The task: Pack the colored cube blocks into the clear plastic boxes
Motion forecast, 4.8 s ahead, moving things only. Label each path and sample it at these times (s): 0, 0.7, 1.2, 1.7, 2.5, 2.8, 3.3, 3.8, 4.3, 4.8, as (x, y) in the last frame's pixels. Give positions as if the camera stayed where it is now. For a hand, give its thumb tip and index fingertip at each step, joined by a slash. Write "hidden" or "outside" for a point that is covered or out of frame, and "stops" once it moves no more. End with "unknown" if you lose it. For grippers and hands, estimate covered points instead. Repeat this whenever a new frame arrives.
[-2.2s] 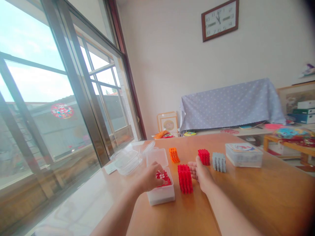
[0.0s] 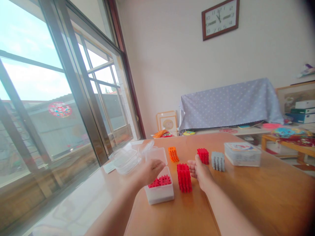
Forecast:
red waffle block: (183, 167) (181, 166) (162, 166) (154, 177) (156, 181) (155, 183) hidden hidden hidden hidden
red waffle block: hidden hidden (183, 168) (183, 168) (183, 168) (183, 168) (183, 168) (182, 168) (168, 167) (165, 178)
left hand: (166, 165)/(166, 170) (185, 174)/(186, 161) (163, 172)/(166, 166) (153, 184)/(157, 178) (154, 178)/(152, 184) (155, 176)/(155, 182) (160, 173)/(163, 173) (182, 175)/(182, 163) (165, 173)/(166, 164) (161, 181)/(161, 177)

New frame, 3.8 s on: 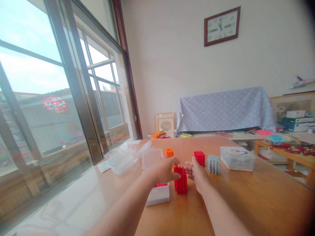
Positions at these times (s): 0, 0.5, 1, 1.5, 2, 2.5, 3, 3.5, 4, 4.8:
red waffle block: (179, 170) (165, 169) (161, 180) (162, 181) hidden hidden hidden hidden hidden hidden
red waffle block: hidden (180, 171) (180, 171) (180, 171) (180, 171) (177, 169) (151, 175) (152, 182) (153, 183) hidden
left hand: (179, 177)/(180, 165) (162, 175)/(164, 165) (158, 182)/(158, 178) (157, 182)/(162, 186) (173, 173)/(175, 167) (178, 176)/(180, 166) (150, 181)/(153, 175) (148, 181)/(153, 181) (150, 179)/(151, 185) (177, 178)/(178, 167)

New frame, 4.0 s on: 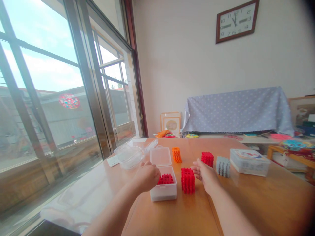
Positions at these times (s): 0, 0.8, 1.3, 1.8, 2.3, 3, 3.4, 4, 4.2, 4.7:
red waffle block: (188, 171) (185, 170) (166, 172) (170, 177) (170, 179) hidden hidden hidden hidden hidden
red waffle block: hidden hidden (187, 172) (187, 172) (187, 172) (180, 167) (158, 173) (161, 178) (160, 178) hidden
left hand: (158, 176)/(159, 181) (185, 176)/(186, 165) (164, 177)/(165, 170) (168, 177)/(166, 185) (173, 171)/(174, 174) (181, 174)/(183, 163) (157, 178)/(158, 173) (158, 177)/(153, 185) (157, 176)/(152, 185) (183, 178)/(185, 170)

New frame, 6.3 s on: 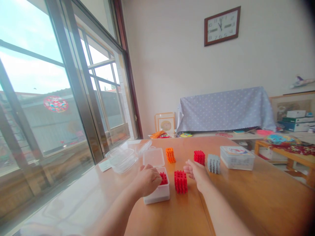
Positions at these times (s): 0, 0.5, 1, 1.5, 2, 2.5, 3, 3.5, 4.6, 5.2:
red waffle block: (180, 174) (179, 174) (173, 168) (149, 178) (151, 179) hidden hidden hidden hidden hidden
red waffle block: hidden hidden (180, 175) (180, 175) (180, 175) (180, 175) (176, 168) (159, 175) (158, 178) hidden
right hand: (188, 161)/(186, 163) (188, 160)/(186, 163) (188, 160)/(186, 163) (188, 161)/(186, 164) (188, 161)/(186, 164) (187, 160)/(186, 164) (188, 159)/(186, 162) (188, 160)/(186, 163) (188, 165)/(187, 167) (181, 179)/(179, 167)

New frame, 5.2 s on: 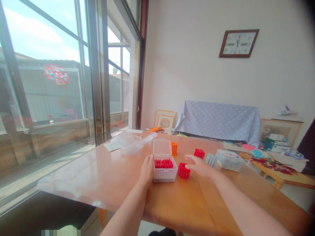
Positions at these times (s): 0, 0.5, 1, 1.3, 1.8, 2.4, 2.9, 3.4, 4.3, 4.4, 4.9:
red waffle block: (184, 167) (184, 165) (163, 159) (158, 163) (159, 163) hidden hidden hidden hidden hidden hidden
red waffle block: hidden hidden hidden hidden hidden (184, 167) (175, 158) (167, 163) (168, 162) hidden hidden
right hand: (187, 166)/(185, 157) (187, 169)/(185, 160) (165, 163)/(162, 157) (160, 162)/(158, 160) (167, 156)/(164, 158) (187, 174)/(186, 167) (177, 164)/(177, 156) (169, 160)/(169, 159) (182, 167)/(182, 155) (183, 174)/(182, 158) (184, 179)/(179, 164)

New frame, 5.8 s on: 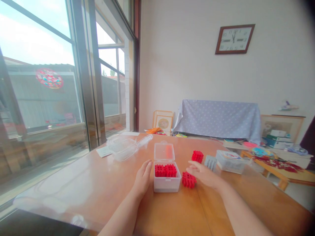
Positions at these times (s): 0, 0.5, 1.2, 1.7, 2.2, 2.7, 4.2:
left hand: (151, 164)/(154, 161) (149, 162)/(151, 162) (149, 162)/(151, 164) (147, 161)/(148, 164) (147, 161)/(148, 165) (148, 161)/(148, 165) (187, 167)/(187, 166)

